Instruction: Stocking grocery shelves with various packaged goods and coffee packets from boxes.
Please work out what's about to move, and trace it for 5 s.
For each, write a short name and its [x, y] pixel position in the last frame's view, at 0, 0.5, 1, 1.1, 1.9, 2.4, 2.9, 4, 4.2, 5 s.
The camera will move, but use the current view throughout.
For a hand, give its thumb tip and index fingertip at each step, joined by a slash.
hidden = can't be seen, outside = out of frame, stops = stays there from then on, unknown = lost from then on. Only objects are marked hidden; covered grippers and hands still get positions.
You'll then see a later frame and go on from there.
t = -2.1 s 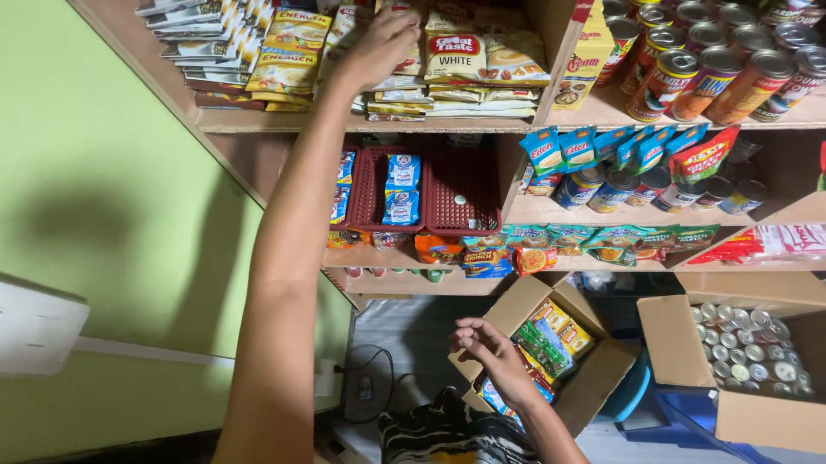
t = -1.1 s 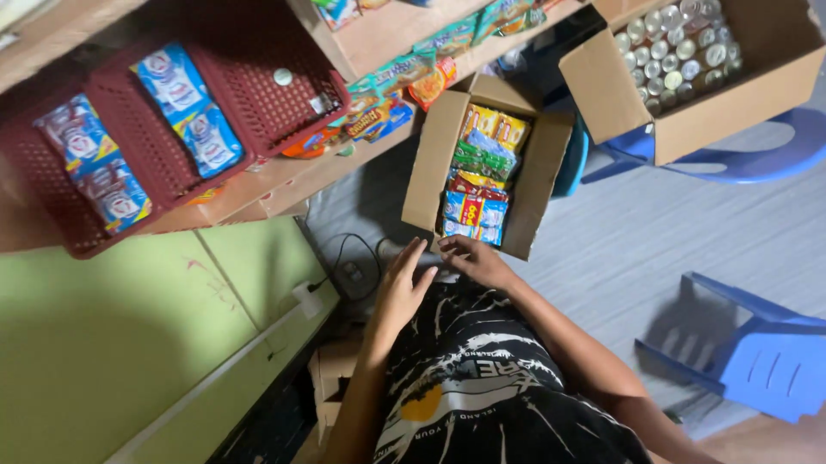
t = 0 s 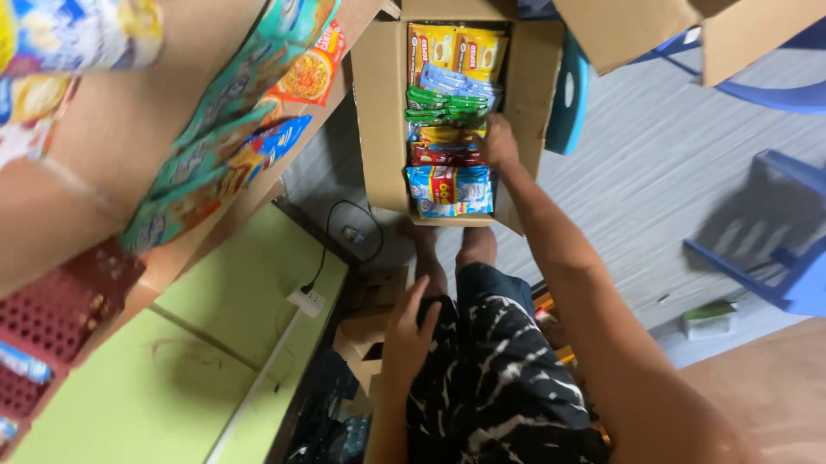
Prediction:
yellow Kopiko coffee sachet strip: [457, 53] [457, 53] [442, 41] [446, 47] [461, 342] outside outside outside outside outside
left hand: [436, 304]/[424, 277] [426, 292]/[416, 275] [433, 288]/[423, 272] [433, 291]/[423, 275] [404, 267]/[438, 256] [435, 379]/[410, 334] [409, 429]/[343, 386] outside outside outside
right hand: [471, 133]/[481, 118] [451, 69]/[470, 33] [463, 77]/[465, 63] [467, 81]/[466, 69] [481, 303]/[473, 283] [545, 287]/[497, 284] [486, 376]/[464, 351] outside outside [309, 421]/[281, 382]

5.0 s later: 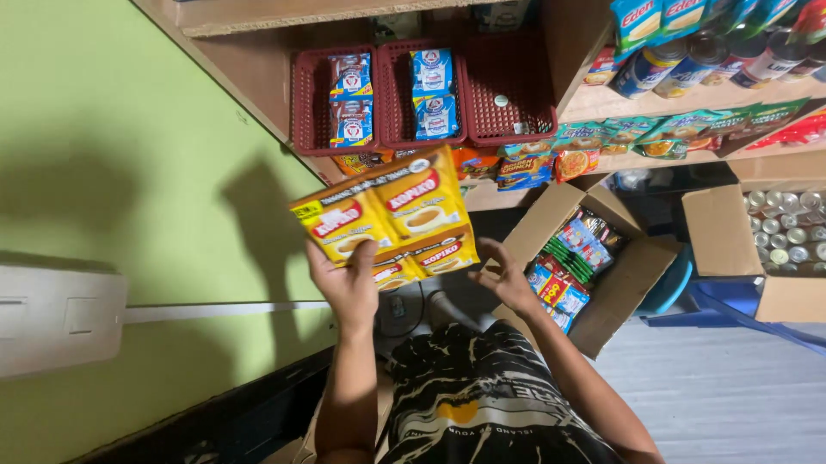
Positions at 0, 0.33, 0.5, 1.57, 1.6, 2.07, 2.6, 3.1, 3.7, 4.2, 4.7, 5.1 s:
yellow Kopiko coffee sachet strip: [391, 222] [338, 236] [360, 250] [442, 259] [442, 259] [409, 230] [440, 241] outside outside outside outside outside
left hand: [375, 240]/[339, 221] [315, 264]/[279, 231] [324, 273]/[297, 232] [422, 263]/[396, 228] [421, 263]/[395, 228] [379, 228]/[365, 218] [430, 254]/[399, 214] [430, 36]/outside outside outside outside [535, 155]/[538, 92]
right hand: [473, 275]/[479, 240] [468, 267]/[471, 243] [480, 250]/[474, 244] [501, 246]/[479, 235] [501, 246]/[478, 234] [467, 272]/[464, 225] [485, 256]/[488, 224] [538, 247]/[527, 218] [534, 254]/[527, 230] [510, 262]/[502, 241] [508, 264]/[499, 244] [513, 262]/[507, 245]

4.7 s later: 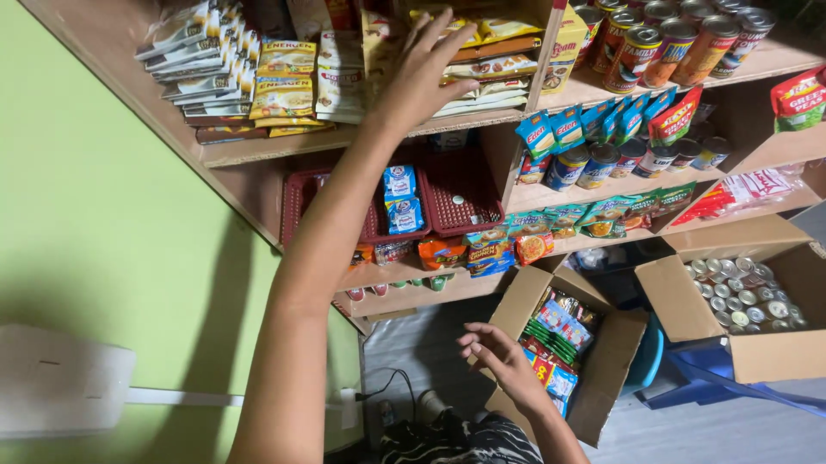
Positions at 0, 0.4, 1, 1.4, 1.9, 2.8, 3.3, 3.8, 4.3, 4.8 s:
pale blue sachet bundle: [564, 324] [564, 324] [564, 324] [564, 324] [564, 324] [564, 324] [564, 324] [564, 324] [530, 296] [528, 282]
left hand: [476, 86]/[472, 21] [475, 246]/[465, 199] [392, 268]/[376, 241] [406, 108]/[354, 54] [400, 107]/[379, 64] [479, 372]/[479, 346] [491, 370]/[490, 349] [504, 358]/[501, 341] [501, 365]/[494, 358] [499, 365]/[494, 358]
right hand: [474, 345]/[466, 328] [480, 344]/[474, 329] [451, 354]/[444, 341] [449, 359]/[443, 344] [453, 358]/[446, 343] [485, 381]/[483, 369] [508, 390]/[507, 382] [532, 358]/[534, 357] [530, 321]/[548, 313] [527, 314]/[538, 307]

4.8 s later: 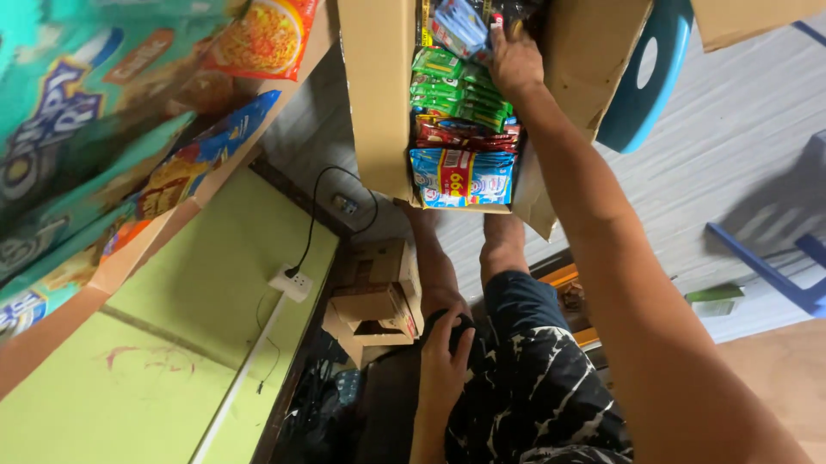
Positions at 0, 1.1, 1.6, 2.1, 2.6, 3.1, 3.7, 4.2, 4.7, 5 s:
black Kopiko coffee sachet strip: [497, 15] [497, 15] [477, 10] [460, 6] [457, 187] outside outside outside hidden outside
pale blue sachet bundle: [462, 30] [461, 125] stops
left hand: [469, 327]/[457, 303] [472, 319]/[459, 296] [460, 199]/[444, 161] [468, 168]/[448, 103] [415, 159]/[440, 151] [425, 335]/[414, 291] outside outside outside outside

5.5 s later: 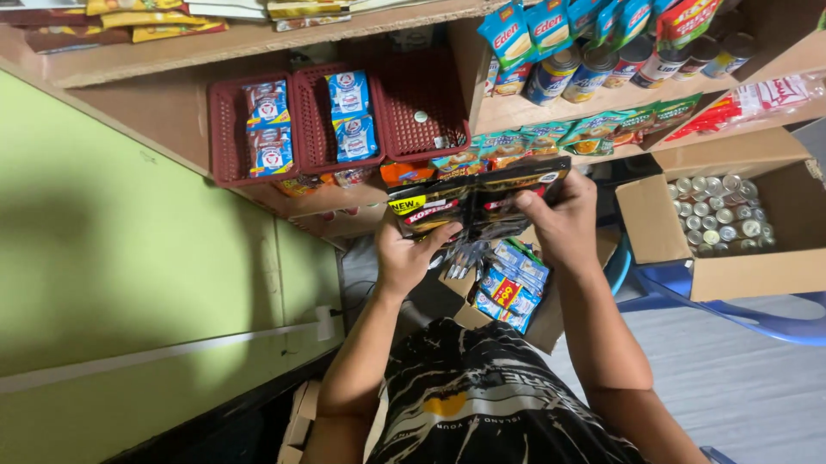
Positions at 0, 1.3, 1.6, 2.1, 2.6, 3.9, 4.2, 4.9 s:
black Kopiko coffee sachet strip: [478, 202] [370, 241] [406, 252] [411, 244] [418, 230] [410, 264] [417, 250] [401, 257]
left hand: [453, 226]/[437, 201] [351, 258]/[327, 232] [380, 266]/[364, 237] [399, 244]/[361, 216] [397, 243]/[367, 221] [376, 269]/[343, 246] [390, 264]/[355, 241] [381, 262]/[352, 244]
right hand: [521, 193]/[526, 172] [457, 203]/[448, 192] [470, 189]/[464, 176] [460, 229]/[457, 225] [463, 229]/[456, 187] [452, 213]/[422, 229] [473, 253]/[433, 219] [435, 245]/[438, 203]

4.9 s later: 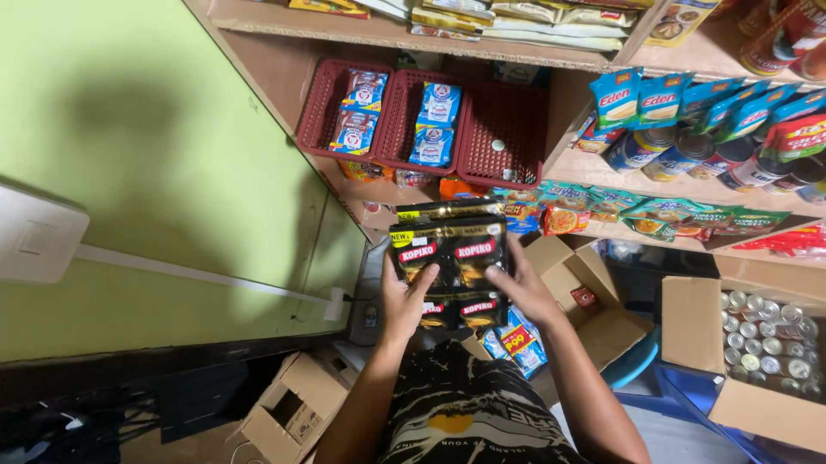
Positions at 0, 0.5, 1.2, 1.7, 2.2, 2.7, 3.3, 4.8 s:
black Kopiko coffee sachet strip: [452, 267] [465, 275] [458, 236] [516, 75] outside outside hidden hidden
left hand: [436, 265]/[413, 239] [444, 273]/[407, 225] [432, 253]/[399, 183] unknown
right hand: [488, 267]/[501, 230] [497, 257]/[498, 235] [535, 247]/[518, 223] [528, 262]/[514, 239] [527, 269]/[513, 250] [518, 273]/[505, 256] [516, 278]/[507, 265] [507, 338]/[505, 329]

